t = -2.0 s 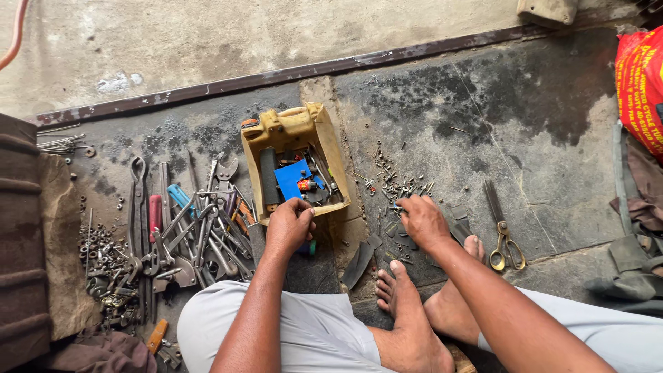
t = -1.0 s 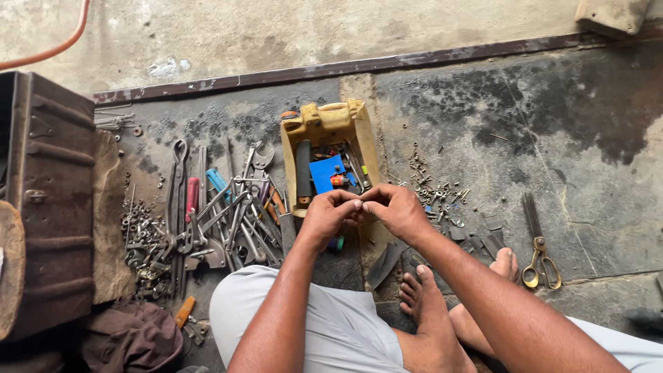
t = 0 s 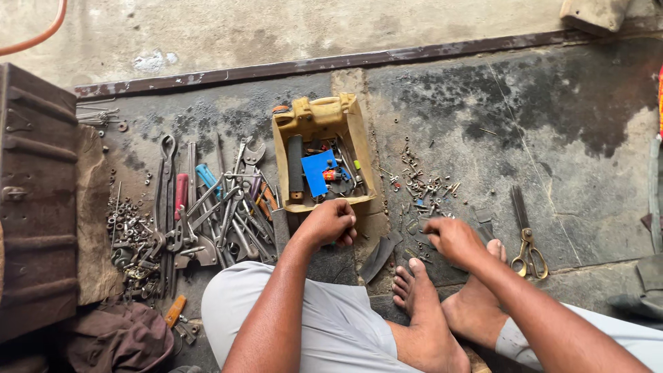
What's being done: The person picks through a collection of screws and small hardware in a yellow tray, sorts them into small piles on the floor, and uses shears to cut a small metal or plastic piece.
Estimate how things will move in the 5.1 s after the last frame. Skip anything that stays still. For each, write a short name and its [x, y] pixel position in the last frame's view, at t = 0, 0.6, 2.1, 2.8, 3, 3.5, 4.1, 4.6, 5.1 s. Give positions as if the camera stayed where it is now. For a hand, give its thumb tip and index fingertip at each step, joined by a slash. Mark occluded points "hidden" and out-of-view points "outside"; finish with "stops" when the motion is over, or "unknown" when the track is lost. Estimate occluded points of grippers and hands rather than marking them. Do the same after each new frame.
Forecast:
handful of small metal nuts: hidden hidden [370, 229] [368, 226] [367, 226] [374, 228] [388, 233] [390, 229] [386, 233]
left hand: [352, 220]/[351, 222] [376, 239]/[390, 228] [370, 212]/[379, 210] [365, 215]/[370, 206] [362, 216]/[368, 206] [359, 210]/[381, 210] [390, 226]/[395, 217] [378, 207]/[397, 214] [387, 217]/[393, 217]
right hand: [430, 235]/[428, 230] [450, 247]/[454, 241] [404, 223]/[406, 219] [402, 281]/[396, 263] [398, 271]/[397, 259] [416, 184]/[419, 174] [443, 232]/[447, 228] [436, 224]/[444, 224] [485, 195]/[483, 189]

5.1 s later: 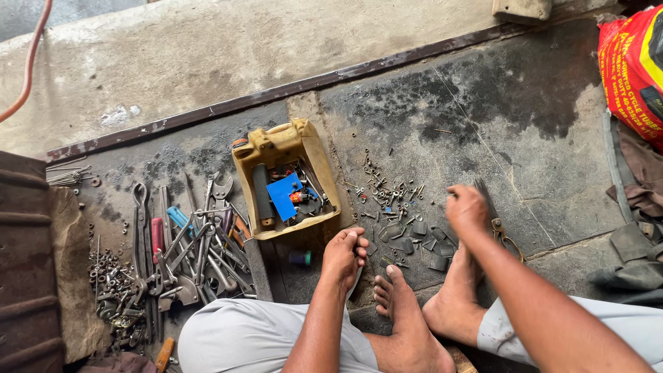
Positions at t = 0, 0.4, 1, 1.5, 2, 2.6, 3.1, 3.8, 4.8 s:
handful of small metal nuts: [355, 249] [358, 249] [359, 249] [358, 249] [357, 252] [361, 238] [363, 236] [359, 236] hidden
left hand: [354, 233]/[361, 231] [354, 233]/[362, 236] [357, 243]/[366, 234] [358, 240]/[366, 232] [361, 237]/[369, 233] [345, 222]/[371, 222] [343, 221]/[370, 221] [342, 223]/[365, 222] [294, 200]/[303, 193]
right hand: [448, 196]/[446, 190] [432, 205]/[433, 200] [416, 218]/[419, 211] [424, 212]/[426, 207] [467, 189]/[471, 184] [388, 221]/[391, 213] [370, 233]/[365, 220] [367, 233]/[360, 224] [391, 209]/[383, 193]

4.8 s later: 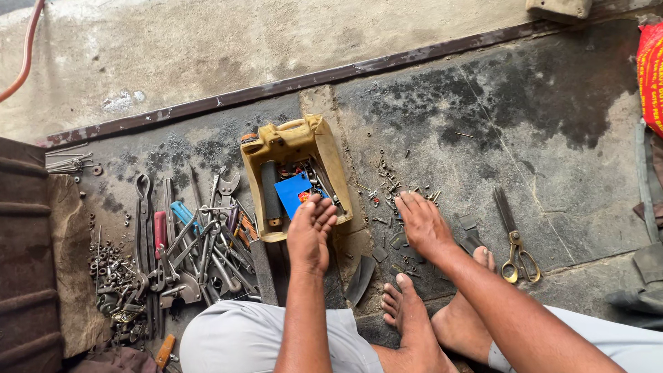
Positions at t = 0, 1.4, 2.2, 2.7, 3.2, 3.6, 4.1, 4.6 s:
left hand: [308, 205]/[318, 197] [364, 217]/[363, 219] [343, 231]/[341, 230] [311, 216]/[307, 214] [310, 210]/[307, 204] [357, 220]/[363, 220] [360, 240]/[367, 229] [359, 230]/[371, 234]
right hand: [408, 217]/[400, 200] [370, 224]/[370, 217] [388, 238]/[385, 231] [413, 222]/[417, 214] [417, 213]/[414, 204] [413, 206]/[413, 204] [409, 225]/[406, 219] [394, 230]/[388, 224]

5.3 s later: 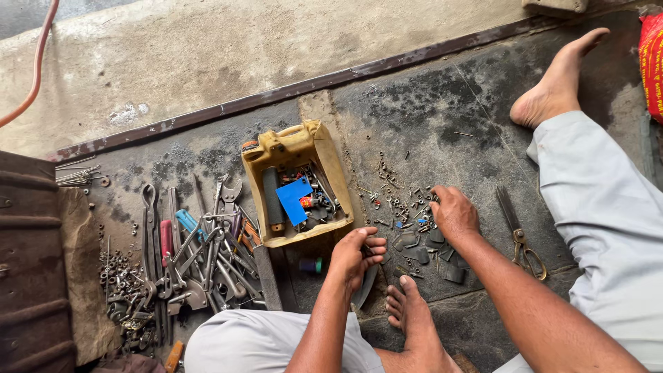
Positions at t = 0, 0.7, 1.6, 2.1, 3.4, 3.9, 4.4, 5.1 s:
left hand: [362, 231]/[374, 229] [358, 229]/[372, 230] [365, 243]/[369, 234] [370, 242]/[376, 234] [355, 221]/[383, 233] [365, 231]/[376, 231] stops
right hand: [431, 206]/[436, 194] [394, 185]/[398, 182] [442, 225]/[440, 221] [432, 238]/[431, 227] [437, 216]/[435, 210] [445, 243]/[442, 237] [415, 273]/[420, 269] [448, 262]/[452, 253]

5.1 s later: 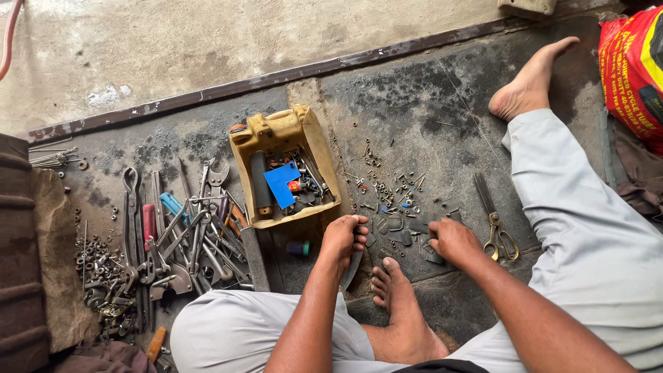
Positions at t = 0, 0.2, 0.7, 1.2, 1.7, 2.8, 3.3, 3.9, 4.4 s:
handful of dark screws: [354, 234] [353, 234] [354, 231] [353, 232] [345, 231] [351, 224] stops
left hand: [354, 218]/[365, 221] [354, 219]/[363, 220] [357, 223]/[364, 218] [353, 224]/[361, 218] [345, 215]/[352, 217] [339, 206]/[360, 207] [337, 206]/[357, 207] [336, 206]/[358, 205] [337, 205]/[360, 202]
right hand: [431, 244]/[434, 236] [434, 236]/[438, 231] [419, 230]/[418, 221] [398, 247]/[391, 235] [373, 210]/[373, 201] [362, 217]/[361, 208] [354, 223]/[351, 209] [363, 217]/[355, 208] [355, 220]/[355, 206]

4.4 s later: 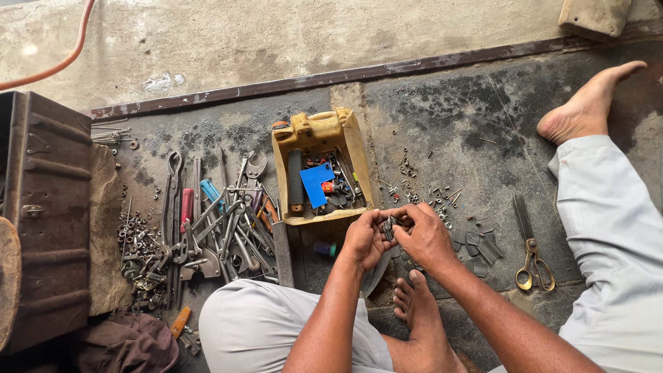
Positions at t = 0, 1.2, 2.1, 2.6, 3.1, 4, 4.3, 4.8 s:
handful of dark screws: [387, 229] [331, 201] hidden hidden hidden hidden hidden hidden
small metal bolts: hidden hidden hidden hidden hidden [329, 197] [317, 186] hidden
left hand: [375, 211]/[399, 211] [313, 190]/[328, 188] [332, 179]/[344, 178] [395, 228]/[389, 225] [405, 234]/[399, 234] [323, 181]/[331, 180] [311, 178]/[321, 179] [309, 185]/[314, 177]
right hand: [394, 229]/[396, 215] [432, 239]/[435, 234] [405, 203]/[409, 194] [426, 199]/[427, 190] [469, 220]/[470, 215] [420, 205]/[428, 200] [421, 199]/[423, 190] [396, 203]/[397, 201]

